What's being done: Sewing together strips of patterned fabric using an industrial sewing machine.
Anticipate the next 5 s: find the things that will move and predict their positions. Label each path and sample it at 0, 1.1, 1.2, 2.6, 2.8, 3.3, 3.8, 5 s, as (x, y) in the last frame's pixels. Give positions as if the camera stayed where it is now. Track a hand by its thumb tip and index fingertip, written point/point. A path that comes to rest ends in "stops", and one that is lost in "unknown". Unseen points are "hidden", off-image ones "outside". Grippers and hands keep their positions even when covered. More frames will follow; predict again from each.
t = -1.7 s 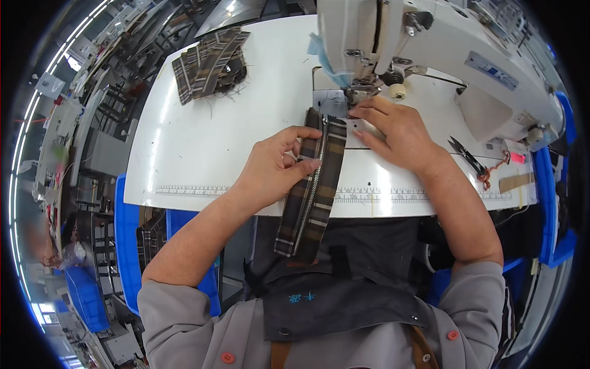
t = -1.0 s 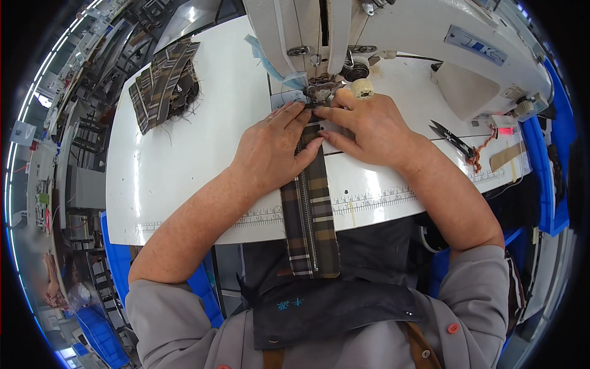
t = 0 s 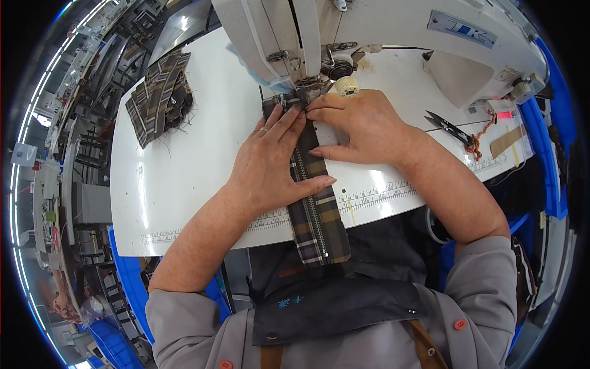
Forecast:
plaid fabric strip with zipper: (308, 180) (278, 93) (274, 87) (261, 198) (299, 203) (307, 192) (309, 183) (279, 102)
left hand: (324, 181)/(297, 116) (316, 161)/(295, 110) (315, 156)/(294, 107) (214, 198)/(217, 187) (293, 184)/(280, 163) (310, 173)/(306, 120) (309, 167)/(300, 116) (311, 154)/(304, 125)
right hand: (319, 150)/(318, 118) (320, 145)/(318, 116) (320, 144)/(319, 116) (320, 134)/(316, 117) (319, 140)/(314, 120) (322, 144)/(321, 119) stops

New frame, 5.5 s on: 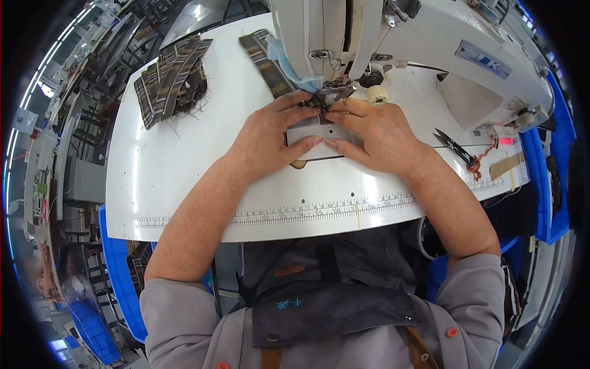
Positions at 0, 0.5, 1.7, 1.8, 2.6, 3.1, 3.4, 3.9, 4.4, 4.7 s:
plaid fabric strip with zipper: (276, 74) (272, 70) (241, 90) (240, 95) (221, 81) (195, 79) (191, 82) (187, 70) (209, 68) (209, 83)
stack of plaid fabric strips: (172, 80) (172, 80) (172, 80) (172, 80) (172, 80) (172, 80) (172, 80) (171, 88) (183, 86) (184, 100)
left hand: (318, 143)/(314, 114) (320, 135)/(307, 99) (251, 100)/(217, 89) (248, 106)/(215, 97) (225, 89)/(216, 61) (192, 86)/(165, 84) (188, 87)/(168, 98) (191, 58)/(176, 75) (204, 76)/(168, 71) (206, 97)/(172, 82)
right hand: (334, 143)/(335, 120) (338, 140)/(335, 117) (342, 137)/(333, 128) (332, 148)/(324, 142) (243, 255)/(245, 250) (241, 256)/(242, 252) (240, 256)/(239, 252) (237, 259)/(241, 252) (240, 251)/(234, 249) (210, 186)/(188, 164)

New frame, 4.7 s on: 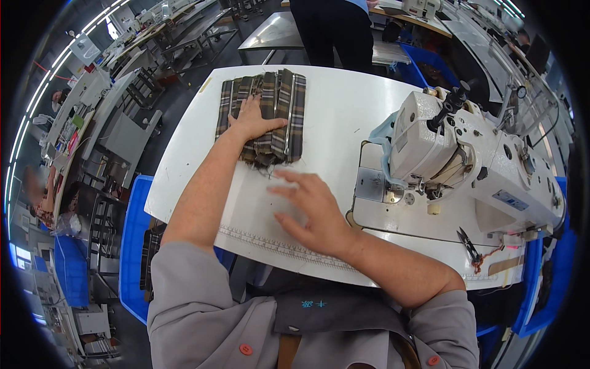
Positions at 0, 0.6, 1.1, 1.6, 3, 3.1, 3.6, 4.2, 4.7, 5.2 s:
plaid fabric strip with zipper: (291, 114) (304, 160) hidden hidden hidden hidden hidden hidden hidden hidden
stack of plaid fabric strips: (263, 118) (272, 159) (283, 172) (282, 148) (293, 142) (293, 142) (293, 139) (293, 140) (290, 136) (290, 176)
left hand: (286, 127)/(256, 95) (249, 136)/(224, 132) (299, 169)/(292, 151) (291, 164)/(273, 127) (325, 196)/(306, 161) (320, 195)/(302, 162) (312, 195)/(300, 161) (313, 190)/(300, 156) (317, 202)/(307, 171) (287, 181)/(295, 166)
right hand: (282, 217)/(273, 193) (296, 180)/(313, 150) (288, 193)/(301, 157) (290, 187)/(313, 134) (295, 204)/(298, 175) (292, 208)/(297, 171) (292, 215)/(292, 174) (289, 213)/(288, 192) (295, 206)/(294, 187) (286, 199)/(276, 189)

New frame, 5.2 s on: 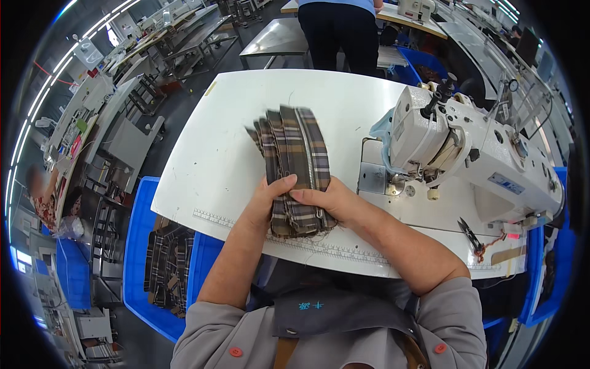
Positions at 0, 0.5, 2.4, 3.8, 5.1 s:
stack of plaid fabric strips: (295, 172) (296, 169) (270, 177) (299, 175) outside
left hand: (293, 176)/(300, 162) (303, 184)/(304, 166) (285, 186)/(275, 165) (288, 186)/(293, 168) (417, 219)/(453, 229)
right hand: (292, 193)/(282, 184) (294, 198)/(286, 185) (290, 219)/(299, 165) (315, 216)/(322, 167) unknown

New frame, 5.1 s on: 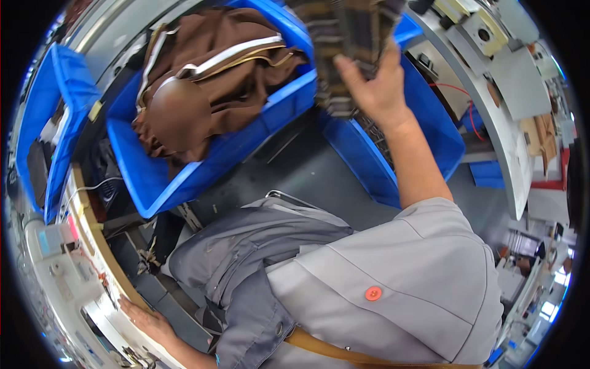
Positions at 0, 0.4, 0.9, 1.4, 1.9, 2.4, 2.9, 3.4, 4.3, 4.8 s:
stack of plaid fabric strips: (348, 51) (423, 114) (394, 136) (385, 96) (387, 94) hidden hidden hidden hidden hidden
left hand: (147, 314)/(122, 296) (139, 314)/(116, 298) (133, 320)/(113, 306) (140, 328)/(113, 308) (145, 326)/(120, 306) (192, 333)/(162, 329) (228, 368)/outside (220, 368)/outside (237, 363)/outside (302, 358)/outside
right hand: (334, 62)/(361, 25) (419, 121)/(433, 111) (398, 152)/(405, 138) (394, 99)/(403, 91) (384, 140)/(384, 138) (308, 112)/(311, 109) (234, 190)/(232, 186) (196, 273)/(184, 282) (202, 277)/(197, 275) (214, 325)/(211, 329)

